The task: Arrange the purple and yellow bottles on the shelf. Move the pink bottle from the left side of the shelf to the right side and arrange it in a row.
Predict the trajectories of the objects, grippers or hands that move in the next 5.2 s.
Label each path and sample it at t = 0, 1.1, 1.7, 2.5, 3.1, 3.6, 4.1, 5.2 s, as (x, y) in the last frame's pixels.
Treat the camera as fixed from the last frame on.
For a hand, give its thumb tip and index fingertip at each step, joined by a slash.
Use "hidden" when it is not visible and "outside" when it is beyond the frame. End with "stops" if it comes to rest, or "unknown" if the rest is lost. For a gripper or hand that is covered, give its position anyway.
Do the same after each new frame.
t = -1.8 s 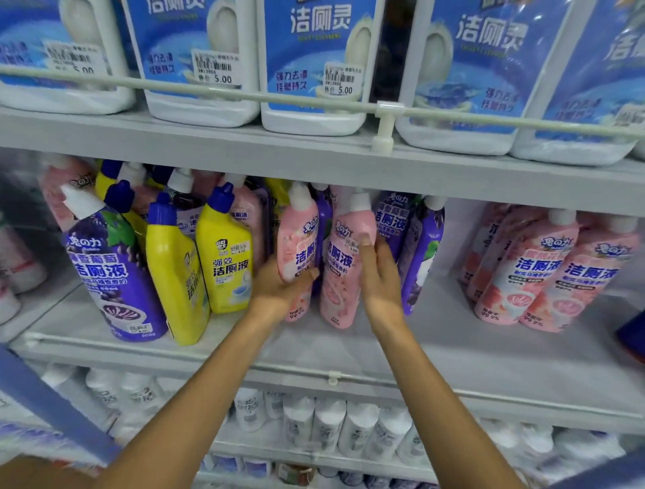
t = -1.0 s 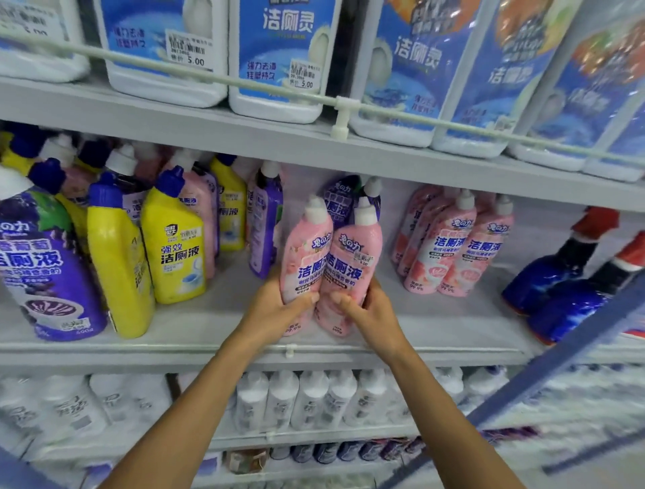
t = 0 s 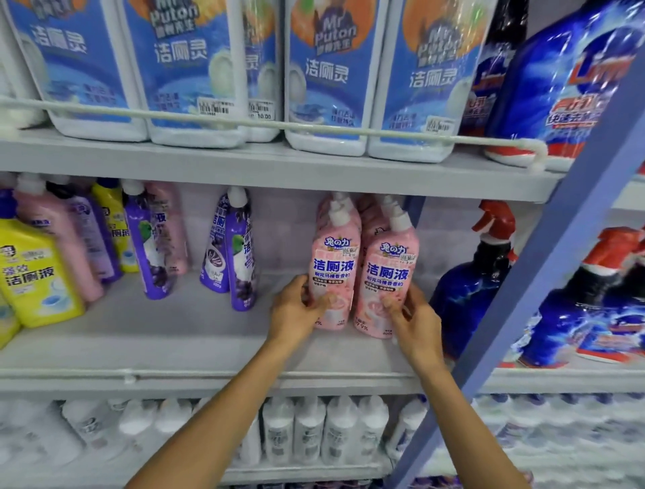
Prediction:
pink toilet cleaner bottle: (386, 274) (383, 265) (367, 287) stops
yellow bottle with blue cap: (32, 267) (32, 267) (32, 267) (32, 267) (32, 267) (40, 261) (95, 260) (127, 239)
pink toilet cleaner bottle: (169, 227) (169, 227) (169, 227) (169, 227) (169, 227) (166, 228) (173, 239) (186, 262)
left hand: (338, 299)/(319, 288) (347, 299)/(325, 284) (312, 276)/(316, 284) outside/(29, 312) outside (10, 227)/outside (79, 251)/(55, 242) (121, 231)/(105, 232)
right hand: (383, 296)/(391, 284) (380, 294)/(392, 275) (418, 294)/(395, 289) (184, 313)/(194, 304) (169, 186)/(159, 201) (154, 191)/(161, 200) (153, 203)/(177, 203) (156, 251)/(179, 246)

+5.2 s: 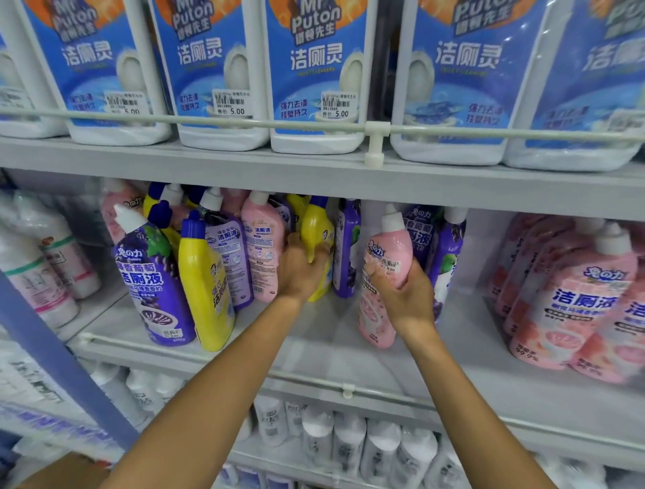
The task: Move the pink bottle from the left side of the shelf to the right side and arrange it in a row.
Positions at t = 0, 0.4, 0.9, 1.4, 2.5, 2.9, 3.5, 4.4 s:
pink toilet cleaner bottle: (385, 277) (385, 277) (385, 279) (387, 287) (610, 350) outside outside outside
pink toilet cleaner bottle: (263, 247) (272, 239) (280, 254) (314, 279) (514, 327) (583, 330) (571, 320) (575, 319)
left hand: (324, 242)/(306, 241) (292, 223)/(247, 198) (284, 241)/(262, 209) (329, 289)/(308, 270) (527, 349)/(512, 325) (615, 352)/(585, 328) (605, 357)/(578, 335) (609, 358)/(571, 333)
right hand: (368, 266)/(383, 261) (370, 268)/(385, 261) (369, 270)/(386, 263) (372, 276)/(391, 271) (619, 358)/(629, 333) outside outside outside

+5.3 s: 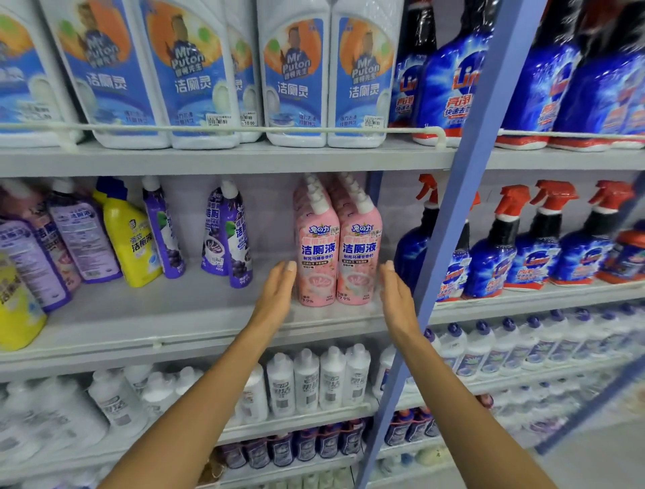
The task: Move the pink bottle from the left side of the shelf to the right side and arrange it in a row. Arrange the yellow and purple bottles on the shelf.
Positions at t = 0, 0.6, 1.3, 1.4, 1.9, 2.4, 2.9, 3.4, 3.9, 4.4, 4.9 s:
purple toilet cleaner bottle: outside outside outside outside outside (93, 255) (172, 237) (153, 237) stops
yellow bottle with blue cap: (14, 300) (14, 300) (14, 300) (6, 287) (65, 281) (159, 274) (187, 272) (190, 269) (141, 265) (81, 272) (58, 280)
left hand: (292, 264)/(289, 259) (7, 295)/(50, 287) outside outside outside (88, 262)/(65, 253) (169, 244)/(153, 227) (57, 244)/(66, 234) outside outside outside/(2, 269)
right hand: (388, 262)/(371, 261) (211, 275)/(203, 275) outside outside (3, 281)/outside (108, 266)/(121, 262) (141, 271)/(153, 259) (150, 267)/(164, 258) (104, 264)/(112, 251) (36, 270)/(56, 253) (12, 275)/(36, 257)

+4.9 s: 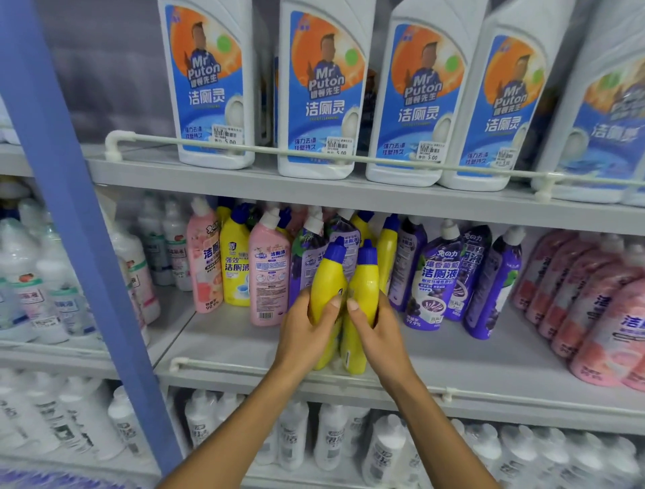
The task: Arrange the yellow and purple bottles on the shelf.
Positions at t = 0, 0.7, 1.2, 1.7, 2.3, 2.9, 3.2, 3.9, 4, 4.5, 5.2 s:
yellow bottle with blue cap: (360, 308) (378, 292) (380, 287) stops
yellow bottle with blue cap: (326, 302) (355, 286) stops
pink toilet cleaner bottle: (206, 256) (206, 256) (206, 256) (206, 256) (203, 254) (209, 268) (225, 285) (449, 311) (481, 314) (537, 320) (550, 314)
pink toilet cleaner bottle: (269, 268) (269, 268) (269, 268) (269, 268) (268, 254) (273, 266) (275, 284) (507, 308) (542, 312) (586, 329) (613, 332)
left hand: (338, 298)/(333, 292) (359, 296)/(346, 278) (348, 275)/(339, 269) (228, 261)/(244, 261) (222, 246)/(208, 244) (226, 275)/(209, 270) (240, 292)/(234, 281) (470, 330)/(461, 309) (504, 333)/(491, 312) (564, 340)/(529, 312) (574, 335)/(544, 312)
right hand: (352, 301)/(358, 285) (368, 289)/(379, 282) (378, 282)/(380, 274) (357, 286)/(345, 272) (238, 269)/(285, 254) (248, 277)/(285, 260) (255, 302)/(270, 292) (489, 324)/(493, 313) (528, 328)/(531, 315) (577, 347)/(580, 335) (593, 339)/(629, 333)

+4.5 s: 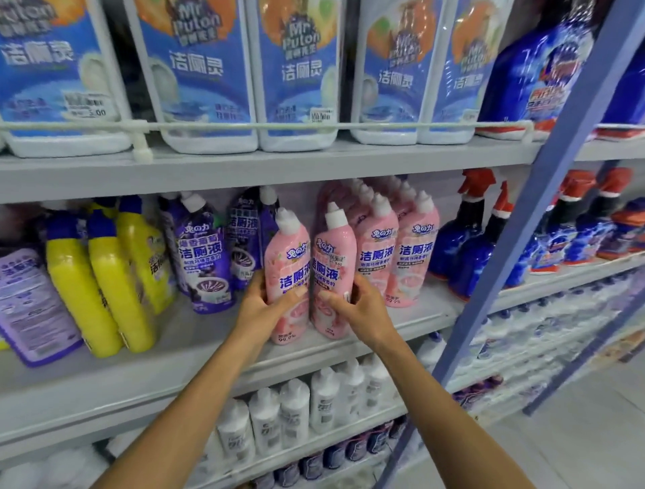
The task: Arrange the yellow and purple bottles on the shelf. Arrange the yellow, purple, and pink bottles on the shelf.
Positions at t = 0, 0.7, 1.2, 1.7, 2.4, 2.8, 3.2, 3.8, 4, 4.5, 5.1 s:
pink toilet cleaner bottle: (288, 277) (301, 269) (333, 276) (363, 274) (375, 270) (377, 270) (373, 270) (376, 278) stops
pink toilet cleaner bottle: (334, 272) (348, 271) (389, 271) (418, 266) (423, 263) (429, 262) (426, 262) (428, 268) stops
left hand: (305, 292)/(285, 270) (312, 284)/(300, 266) (336, 301)/(329, 278) (374, 296)/(364, 277) (397, 290)/(375, 276) (404, 282)/(375, 269) (400, 281)/(377, 274) (349, 276)/(337, 275) (294, 318)/(287, 301) outside/(13, 431) outside
right hand: (322, 293)/(331, 279) (331, 282)/(358, 268) (381, 288)/(393, 268) (417, 283)/(424, 259) (429, 283)/(433, 257) (446, 261)/(439, 249) (441, 257)/(433, 245) (491, 271)/(456, 270) (498, 305)/(458, 295) (298, 365)/(272, 344) outside

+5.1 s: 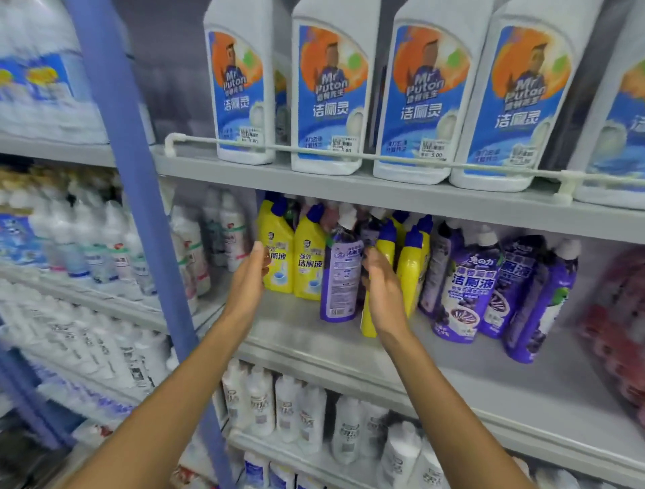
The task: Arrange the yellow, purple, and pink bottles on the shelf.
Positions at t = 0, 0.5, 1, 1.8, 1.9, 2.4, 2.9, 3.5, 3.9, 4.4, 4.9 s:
yellow bottle with blue cap: (276, 247) (276, 247) (272, 256) (346, 264) (349, 264) (345, 259) (300, 245) stops
purple toilet cleaner bottle: (342, 267) (356, 256) (345, 274) (446, 305) (448, 298) (446, 296) (448, 295) (442, 292) (442, 294) (440, 294) (439, 299)
yellow bottle with blue cap: (309, 254) (309, 254) (309, 254) (309, 254) (309, 254) (309, 254) (313, 251) (319, 268) (380, 286) (400, 290) (392, 295)
left hand: (259, 243)/(277, 250) (288, 243)/(272, 240) (289, 260)/(275, 251) (369, 283)/(357, 269) (371, 285)/(362, 274) (380, 273)/(372, 268) (316, 235)/(299, 211) (317, 274)/(313, 268) (372, 303)/(358, 286) (397, 306)/(358, 279) (376, 286)/(363, 271)
right hand: (369, 249)/(356, 244) (336, 242)/(363, 234) (334, 260)/(353, 249) (436, 284)/(464, 277) (437, 281)/(466, 273) (438, 278)/(461, 272) (438, 277)/(466, 271) (434, 275)/(461, 270) (435, 279)/(454, 283) (434, 280)/(449, 290) (446, 283)/(446, 289)

